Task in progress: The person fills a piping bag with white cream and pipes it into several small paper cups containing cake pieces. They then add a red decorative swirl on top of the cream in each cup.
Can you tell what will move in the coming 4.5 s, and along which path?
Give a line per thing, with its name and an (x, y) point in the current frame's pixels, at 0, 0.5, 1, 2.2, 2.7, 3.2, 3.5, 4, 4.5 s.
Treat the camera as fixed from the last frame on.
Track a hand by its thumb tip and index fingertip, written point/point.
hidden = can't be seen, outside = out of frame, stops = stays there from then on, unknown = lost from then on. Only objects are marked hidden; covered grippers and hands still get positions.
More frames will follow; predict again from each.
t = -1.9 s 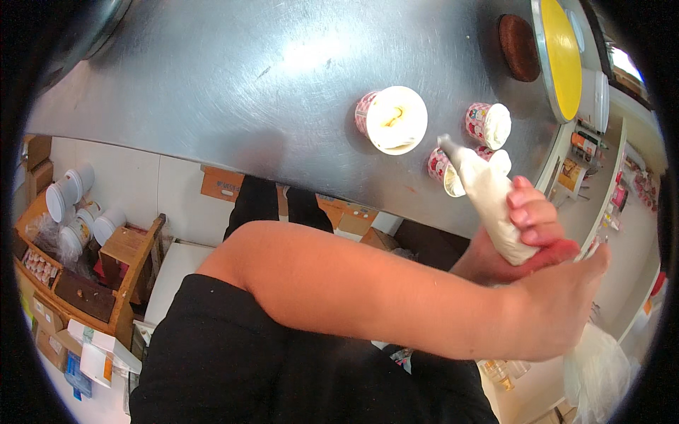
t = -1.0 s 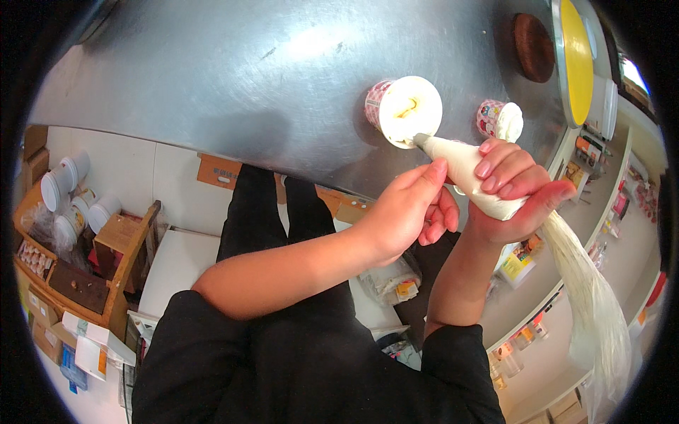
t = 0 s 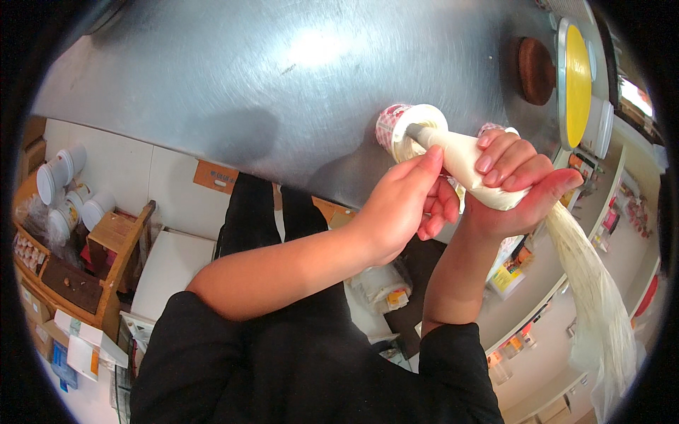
piping bag of white cream: (496, 180) (510, 177) (504, 199) (524, 218) (496, 240) (480, 217) (483, 210) (502, 194) (511, 176)
left hand: (429, 144)/(457, 183) (455, 142)/(477, 186) (445, 166)/(468, 208) (506, 268)/(498, 268) (505, 246)/(502, 237) (520, 296)/(519, 279) (521, 294)/(521, 276) (538, 289)/(539, 263) (550, 282)/(553, 252)
right hand: (577, 191)/(513, 193) (589, 192)/(531, 192) (582, 209)/(525, 212) (591, 221)/(546, 229) (553, 262)/(514, 254) (538, 222)/(485, 219) (542, 215)/(490, 213) (561, 201)/(510, 198) (574, 179)/(521, 181)

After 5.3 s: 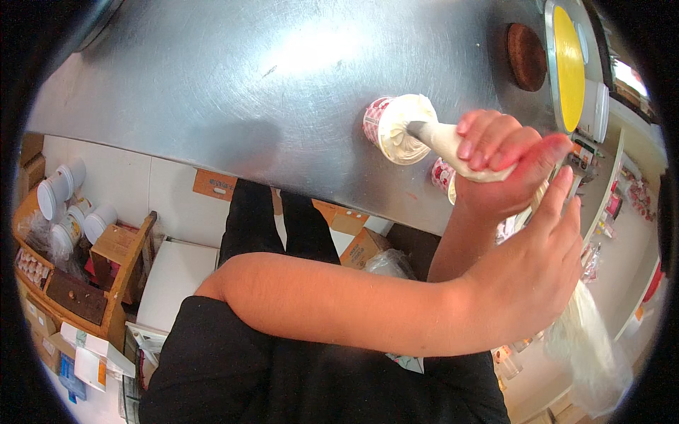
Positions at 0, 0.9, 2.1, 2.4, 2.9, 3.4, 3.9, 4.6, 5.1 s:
piping bag of white cream: (490, 164) (487, 152) (499, 172) (491, 137) (483, 169) (502, 191) (546, 241) (596, 371) hidden
left hand: (557, 281)/(559, 246) (565, 277)/(566, 240) (567, 296)/(573, 258) (568, 277)/(568, 240) (561, 293)/(565, 255) (553, 318)/(573, 280) (406, 326)/(430, 320) (217, 412)/(241, 421) (57, 280)/(56, 267)
right hand: (571, 158)/(503, 172) (563, 131)/(502, 157) (577, 150)/(513, 174) (574, 128)/(504, 140) (561, 150)/(493, 172) (568, 185)/(514, 197) (592, 246)/(561, 254) unknown

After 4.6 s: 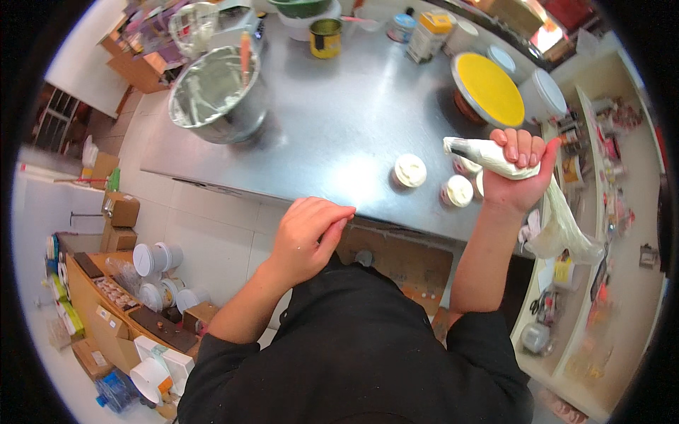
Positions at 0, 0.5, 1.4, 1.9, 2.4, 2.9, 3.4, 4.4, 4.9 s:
piping bag of white cream: (517, 165) (263, 16) outside outside (220, 57) (215, 57) (259, 50) (294, 82) (461, 252)
left hand: (339, 220)/(350, 212) (239, 220)/(243, 213) outside (196, 2)/outside (235, 46)/(243, 53) (235, 44)/(242, 50) (271, 53)/(278, 58) (295, 105)/(301, 105) (439, 363)/(437, 351)
right hand: (558, 141)/(535, 170) outside/(240, 28) (179, 38)/(182, 41) (212, 39)/(217, 42) (217, 64)/(215, 73) (203, 76)/(214, 70) (250, 72)/(257, 75) (287, 82)/(293, 85) (454, 199)/(452, 193)

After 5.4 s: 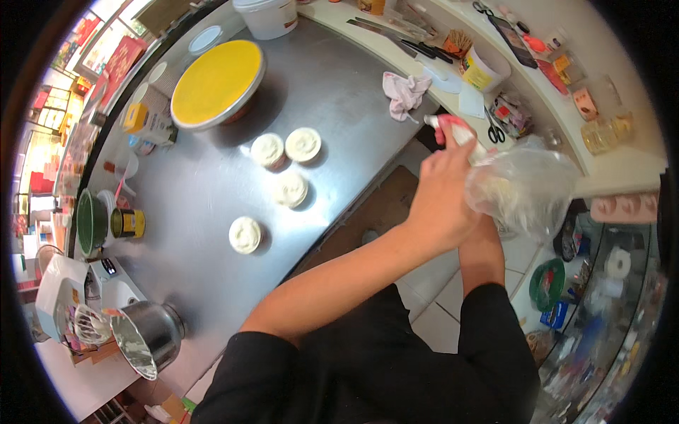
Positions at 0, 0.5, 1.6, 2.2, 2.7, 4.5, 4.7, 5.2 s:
piping bag of white cream: (493, 170) (449, 56) (362, 67) (477, 163) (427, 280) (424, 217) (425, 181) hidden
left hand: (483, 201)/(490, 164) (429, 166)/(428, 154) (351, 288)/(352, 283) (420, 252)/(410, 221) (405, 296)/(407, 282) (345, 219)/(356, 190) (336, 226)/(344, 195) (339, 232)/(347, 202)
right hand: (449, 128)/(444, 125) (413, 73)/(416, 79) (409, 65)/(412, 69) (476, 205)/(465, 209) (363, 287)/(365, 274) (430, 212)/(421, 200) (431, 173)/(424, 161) (406, 164)/(398, 157)

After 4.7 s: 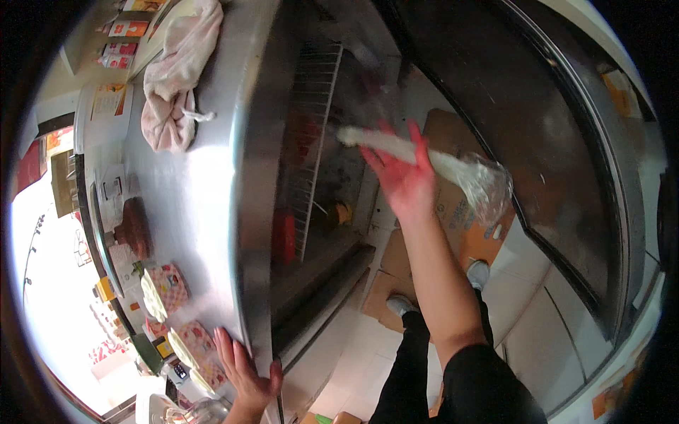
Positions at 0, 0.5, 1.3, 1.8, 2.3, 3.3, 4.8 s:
left hand: (271, 362)/(234, 340) (279, 367)/(249, 343) outside outside (222, 422)/(219, 420) (144, 423)/(145, 420) (141, 420)/(142, 413)
right hand: (431, 138)/(408, 118) (376, 148)/(357, 140) outside (234, 423)/(239, 420) outside (169, 410)/(167, 406) (171, 407)/(169, 403)

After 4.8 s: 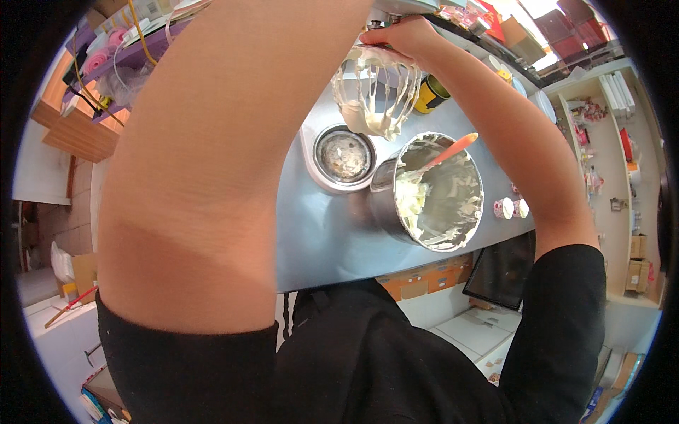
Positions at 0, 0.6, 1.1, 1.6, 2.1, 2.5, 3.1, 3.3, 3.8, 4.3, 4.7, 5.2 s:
wire whisk attachment: (378, 87) (362, 84) (326, 131) (447, 188) (421, 199) (412, 202) (417, 195) (417, 196) (415, 195) (421, 198) stops
orange-handled spatula: (443, 156) (443, 156) (443, 156) (443, 156) (443, 156) (443, 156) (443, 156) (443, 156) (443, 156) (443, 156) (436, 156) (440, 170)
left hand: outside (399, 226)/(372, 189) (411, 260)/(383, 217) (371, 255)/(361, 225) (358, 240)/(351, 217) (362, 239)/(359, 220) (373, 240)/(370, 219) (371, 242)/(367, 222) (373, 245)/(367, 220) (351, 246)/(346, 225) (347, 248)/(342, 229) (264, 123)/(245, 108)
right hand: (364, 37)/(376, 39) (355, 36)/(375, 39) (331, 87)/(354, 92) (462, 173)/(476, 165) (435, 199)/(443, 190) (431, 202)/(438, 194) (428, 190)/(434, 182) (428, 193)/(433, 186) (425, 192)/(429, 182) (451, 164)/(456, 151) (450, 144)/(458, 123) (490, 221)/(489, 203)

